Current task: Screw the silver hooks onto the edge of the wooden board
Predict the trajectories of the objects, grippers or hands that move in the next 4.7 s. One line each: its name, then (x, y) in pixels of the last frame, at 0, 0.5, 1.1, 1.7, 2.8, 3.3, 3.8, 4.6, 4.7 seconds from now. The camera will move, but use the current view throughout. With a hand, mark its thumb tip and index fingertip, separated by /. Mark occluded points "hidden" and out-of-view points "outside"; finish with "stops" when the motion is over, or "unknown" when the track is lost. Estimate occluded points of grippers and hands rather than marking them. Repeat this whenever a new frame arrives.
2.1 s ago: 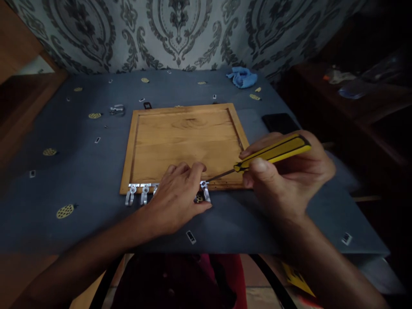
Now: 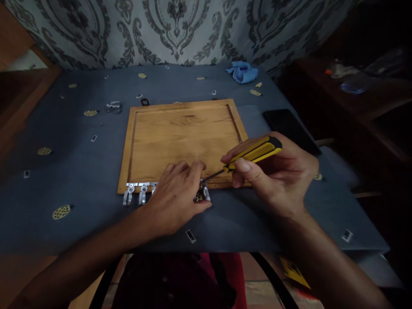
yellow and black screwdriver: (243, 160) (235, 161) (240, 170) (243, 163) (236, 174) (247, 163) (239, 164) (234, 166) (235, 169)
right hand: (231, 160)/(235, 161) (223, 169)/(222, 157) (224, 176)/(239, 176) (222, 174)/(239, 169) (211, 185)/(223, 178) (230, 166)/(235, 176) (220, 167)/(228, 172) (218, 175)/(221, 171) (214, 177)/(222, 173)

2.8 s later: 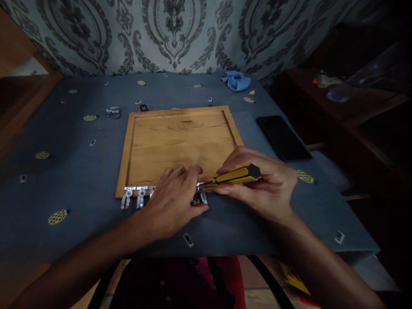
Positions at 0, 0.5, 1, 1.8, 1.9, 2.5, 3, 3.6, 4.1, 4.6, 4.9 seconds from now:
yellow and black screwdriver: (230, 177) (239, 167) (233, 168) (228, 170) (229, 172) (239, 167) (231, 168) (226, 168) (225, 168) (226, 168) (244, 166)
right hand: (207, 187)/(218, 181) (224, 170)/(229, 179) (215, 171)/(223, 175) (213, 178)/(216, 175) (210, 180)/(217, 177) (217, 170)/(229, 172) (209, 175)/(223, 173) (213, 176)/(220, 183) (207, 178)/(221, 182) (208, 174)/(221, 180) (228, 170)/(227, 174)

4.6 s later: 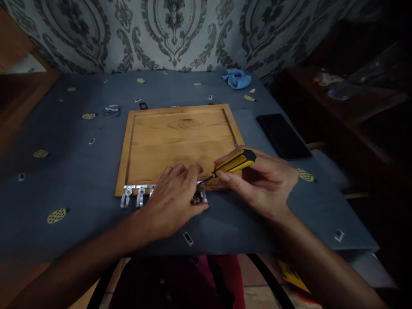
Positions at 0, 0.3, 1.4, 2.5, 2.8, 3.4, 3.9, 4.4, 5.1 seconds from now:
yellow and black screwdriver: (227, 167) (246, 164) (227, 166) (227, 164) (229, 172) (231, 167) (230, 175) (239, 166) (230, 167)
right hand: (209, 172)/(222, 179) (229, 168)/(228, 172) (215, 170)/(218, 173) (216, 175)/(213, 168) (210, 180)/(221, 179) (218, 174)/(213, 169) (209, 185)/(219, 180) (221, 170)/(227, 177) (211, 175)/(219, 175)

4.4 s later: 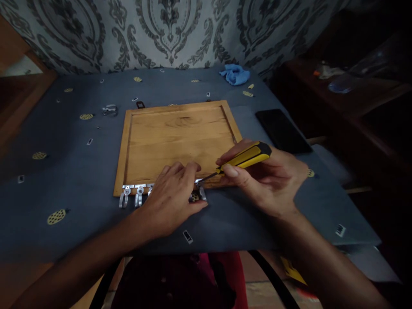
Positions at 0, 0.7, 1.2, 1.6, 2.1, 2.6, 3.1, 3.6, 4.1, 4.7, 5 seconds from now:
yellow and black screwdriver: (235, 162) (226, 164) (225, 164) (224, 166) (225, 167) (241, 159) (229, 162) (228, 165) stops
right hand: (217, 167)/(223, 174) (207, 172)/(216, 172) (214, 173)/(218, 174) (208, 176)/(219, 172) (205, 178)/(219, 176) (226, 160)/(232, 168) (212, 168)/(224, 170) (211, 173)/(217, 166) (214, 174)/(219, 168) (216, 176)/(216, 169) (212, 175)/(217, 175)

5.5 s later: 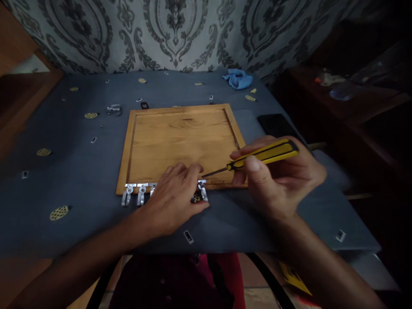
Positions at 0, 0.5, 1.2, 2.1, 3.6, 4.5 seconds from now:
yellow and black screwdriver: (250, 160) (234, 163) (232, 170) (228, 169) (238, 143) (211, 152)
right hand: (240, 158)/(241, 159) (223, 163)/(227, 168) (223, 179)/(219, 178) (208, 175)/(223, 185) (244, 132)/(250, 133) (210, 191)/(201, 183)

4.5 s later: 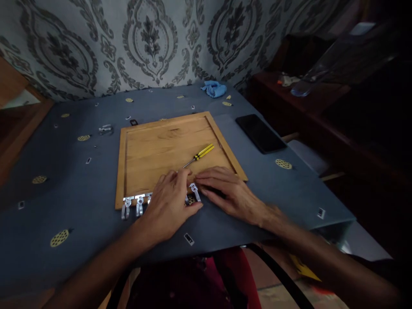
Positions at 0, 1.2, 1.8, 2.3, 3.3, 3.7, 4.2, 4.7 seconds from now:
left hand: (196, 201)/(192, 177) (193, 201)/(192, 176) (191, 203)/(192, 176) (191, 201)/(193, 176) (191, 199)/(192, 172) (189, 199)/(192, 171) (190, 199)/(193, 173) (149, 168)/(141, 160)
right hand: (201, 192)/(192, 186) (211, 192)/(196, 188) (212, 193)/(200, 196) (208, 196)/(198, 197) (209, 198)/(196, 197) (207, 198)/(197, 197) (210, 197)/(198, 198) (211, 199)/(196, 199)

